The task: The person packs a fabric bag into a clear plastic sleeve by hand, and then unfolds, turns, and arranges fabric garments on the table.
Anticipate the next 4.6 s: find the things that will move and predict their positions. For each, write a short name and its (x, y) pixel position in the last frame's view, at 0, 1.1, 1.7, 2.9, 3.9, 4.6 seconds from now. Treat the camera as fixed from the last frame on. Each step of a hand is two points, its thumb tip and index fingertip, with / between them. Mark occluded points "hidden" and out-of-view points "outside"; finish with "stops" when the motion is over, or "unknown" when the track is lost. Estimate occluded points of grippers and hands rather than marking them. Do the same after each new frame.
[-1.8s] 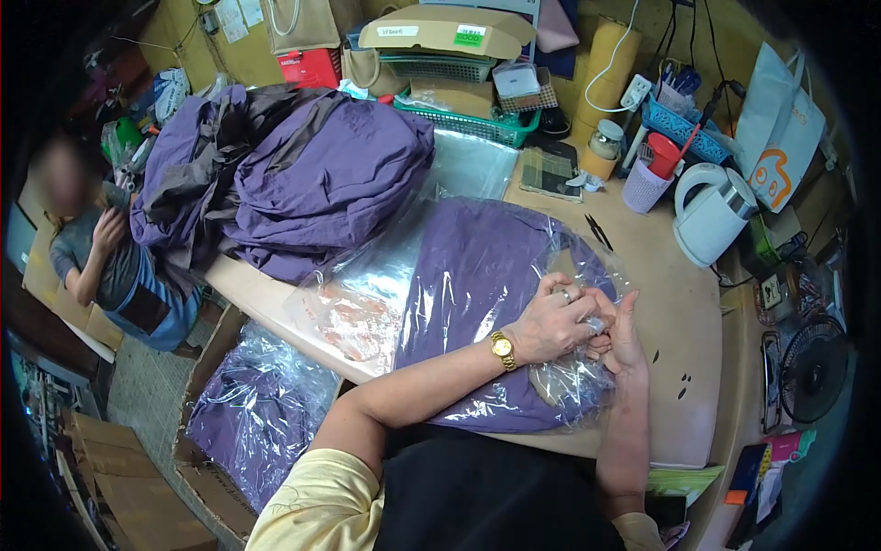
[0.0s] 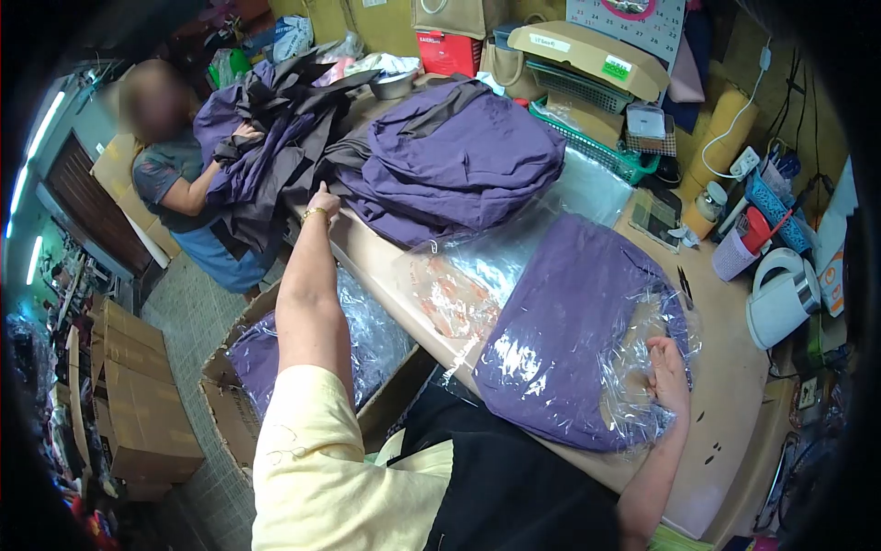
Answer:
left hand: (333, 206)/(322, 202) (357, 128)/(342, 111) (527, 171)/(522, 155) (668, 363)/(660, 356) (555, 113)/(550, 94) (673, 367)/(661, 361)
right hand: (654, 344)/(650, 341) (643, 348)/(642, 344) (645, 350)/(644, 342) (692, 337)/(690, 336) (662, 337)/(664, 334) (697, 337)/(696, 332)

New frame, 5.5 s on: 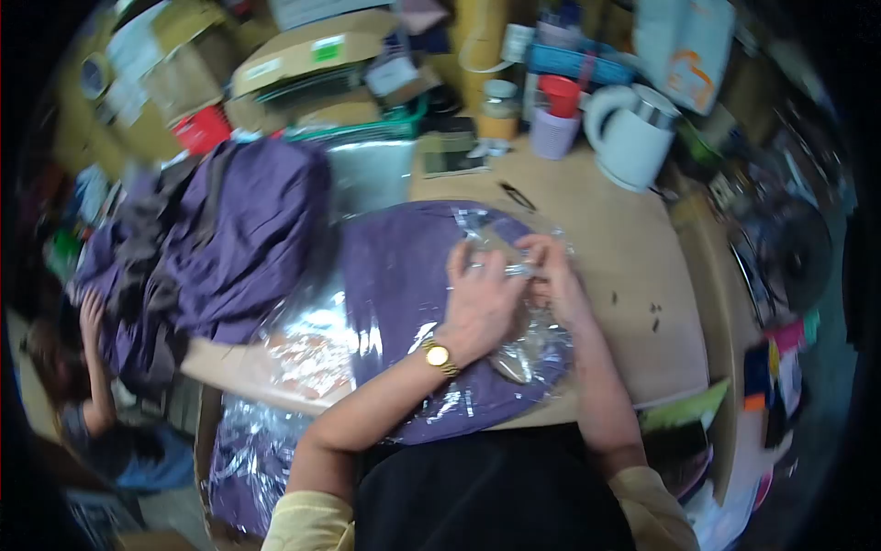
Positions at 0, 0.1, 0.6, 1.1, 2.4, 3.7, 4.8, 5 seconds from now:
purple bag in clear plastic sleeve: (434, 310) (447, 309) (460, 314) (466, 321) (424, 311) (381, 320) (408, 313) (404, 314)
left hand: (515, 289)/(534, 263) (520, 290)/(541, 270) (519, 307)/(533, 305) (515, 308)/(527, 308) (479, 314)/(482, 318) (490, 332)/(481, 283) (465, 295)/(481, 293) (475, 306)/(473, 299)
right hand: (557, 237)/(523, 245) (570, 236)/(519, 249) (587, 244)/(503, 268) (575, 233)/(498, 274) (516, 264)/(525, 242) (491, 285)/(482, 303) (497, 302)/(494, 298) (498, 307)/(497, 304)

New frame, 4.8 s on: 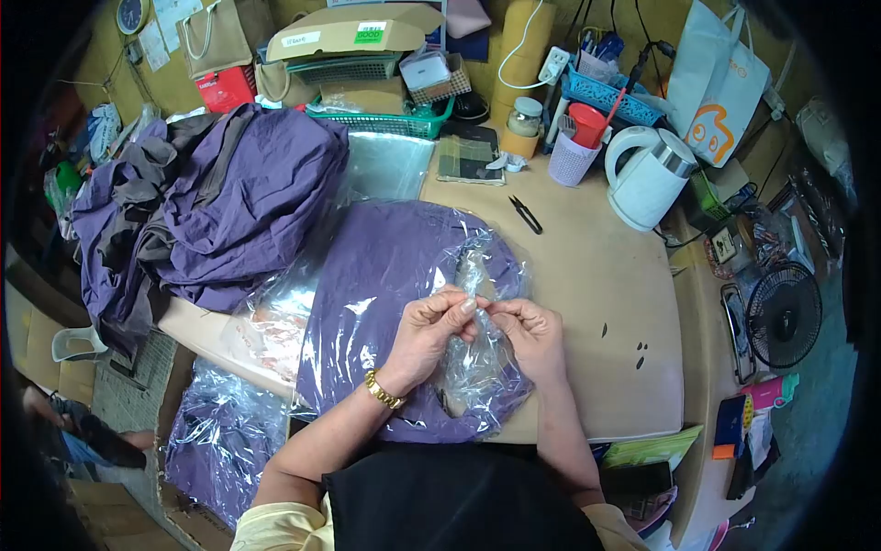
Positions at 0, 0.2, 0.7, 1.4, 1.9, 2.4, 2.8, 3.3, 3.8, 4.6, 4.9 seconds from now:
purple bag in clear plastic sleeve: (406, 310) (404, 310) (406, 314) (396, 317) (406, 314) (404, 316) (418, 308) (417, 314) (425, 327) (428, 322) (428, 319)
left hand: (469, 301)/(483, 302) (474, 314)/(473, 307) (476, 342)/(480, 329) (480, 344)/(470, 328) (507, 369)/(517, 334) (504, 336)/(506, 325) (511, 330)/(521, 307) (488, 321)/(483, 319) (426, 311)/(417, 279) (430, 324)/(411, 281) (428, 324)/(412, 281)
right hand: (496, 314)/(494, 310) (498, 319)/(498, 315) (492, 324)/(497, 317) (498, 336)/(494, 330) (515, 332)/(512, 342) (519, 331)/(509, 326) (522, 309)/(517, 317) (502, 322)/(494, 323) (615, 286)/(616, 279) (625, 313)/(624, 312) (563, 345)/(576, 342)

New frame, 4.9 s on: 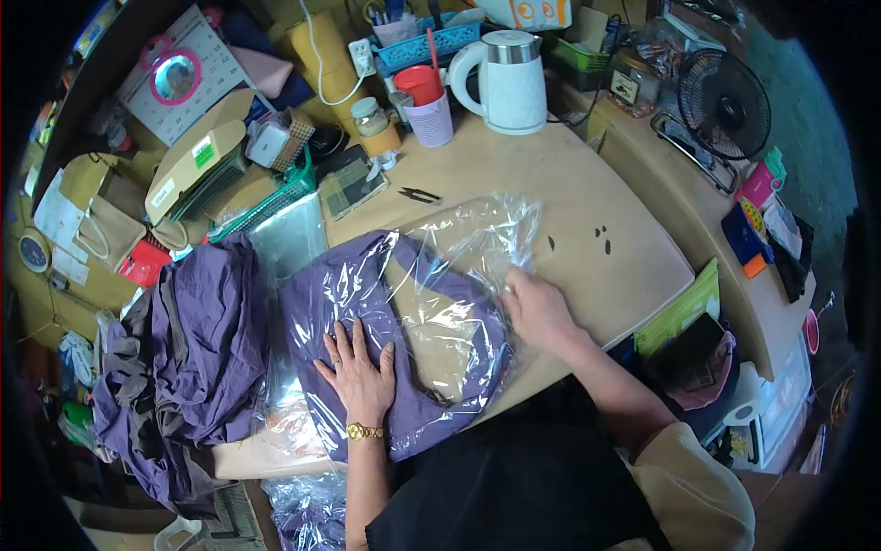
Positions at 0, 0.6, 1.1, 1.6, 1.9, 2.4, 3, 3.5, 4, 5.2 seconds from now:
purple bag in clear plastic sleeve: (396, 337) (404, 333) (409, 336) (415, 340) (413, 344) (402, 334) (310, 476) outside (307, 550) outside
purple fabric bag with grey lining: hidden hidden hidden hidden hidden hidden hidden hidden (141, 395) (152, 337)
left hand: (388, 344)/(354, 320) (389, 341)/(355, 318) (383, 338)/(351, 313) (382, 327)/(354, 302) (380, 316)/(350, 289) (300, 364)/(264, 340) (265, 548)/(256, 538) outside (314, 505)/(298, 501) (127, 413)/(109, 412)
right hand: (506, 287)/(517, 276) (535, 212)/(542, 224) (551, 228)/(546, 214) (472, 425)/(447, 408) (454, 323)/(429, 300) (535, 249)/(533, 201) (203, 257)/(196, 242) (245, 491)/(231, 489) (176, 382)/(164, 356) (171, 315)/(174, 305)

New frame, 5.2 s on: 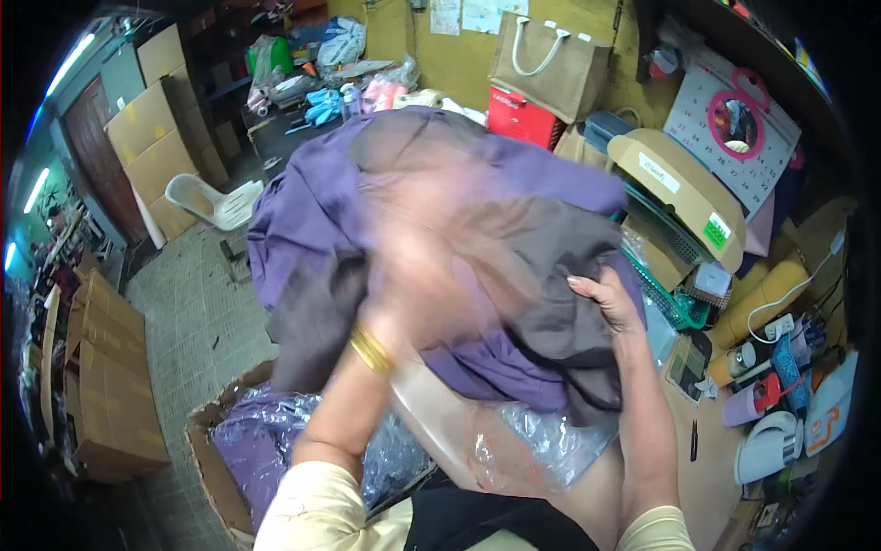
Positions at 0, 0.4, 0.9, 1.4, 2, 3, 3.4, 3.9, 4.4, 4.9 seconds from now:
purple fabric bag with grey lining: (317, 234) (323, 274) (368, 280) (638, 415) (741, 414) (574, 446) (607, 438) (615, 325) (561, 104) (544, 303)
purple fabric bag with grey lining: (551, 248) (517, 265) (530, 290) (530, 290) (569, 277) (635, 332) (635, 332) hidden hidden hidden
left hand: (454, 259)/(424, 205) (374, 244)/(348, 215) (462, 284)/(457, 246) (414, 176)/(393, 170) (484, 175)/(480, 174) (568, 458)/(581, 388) (558, 458)/(586, 425) (576, 26)/(583, 23) unknown
right hand: (584, 272)/(577, 252) (579, 296)/(567, 278) (647, 274)/(598, 242) (782, 383)/(779, 369) (836, 365)/(833, 353) (606, 427)/(588, 397) (724, 350)/(714, 337) unknown

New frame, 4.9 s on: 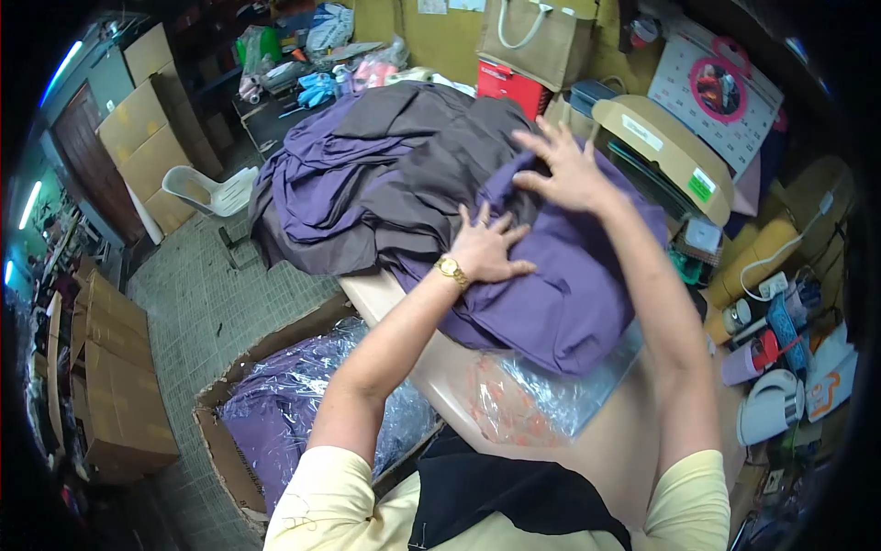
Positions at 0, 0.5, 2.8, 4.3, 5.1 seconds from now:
purple fabric bag with grey lining: (537, 255) (530, 308) (530, 308) (530, 308) hidden
purple fabric bag with grey lining: (351, 152) (363, 140) (567, 192) (599, 212) hidden
purple fabric bag with grey lining: hidden hidden (376, 163) (481, 208) (482, 231)
left hand: (533, 267)/(524, 222) (383, 123)/(380, 109) (397, 107)/(403, 107) (506, 258)/(515, 275) (350, 298)/(357, 292)
right hand: (518, 178)/(520, 134) (506, 243)/(508, 209) (678, 192)/(697, 167) (595, 116)/(552, 117) (558, 122)/(563, 134)

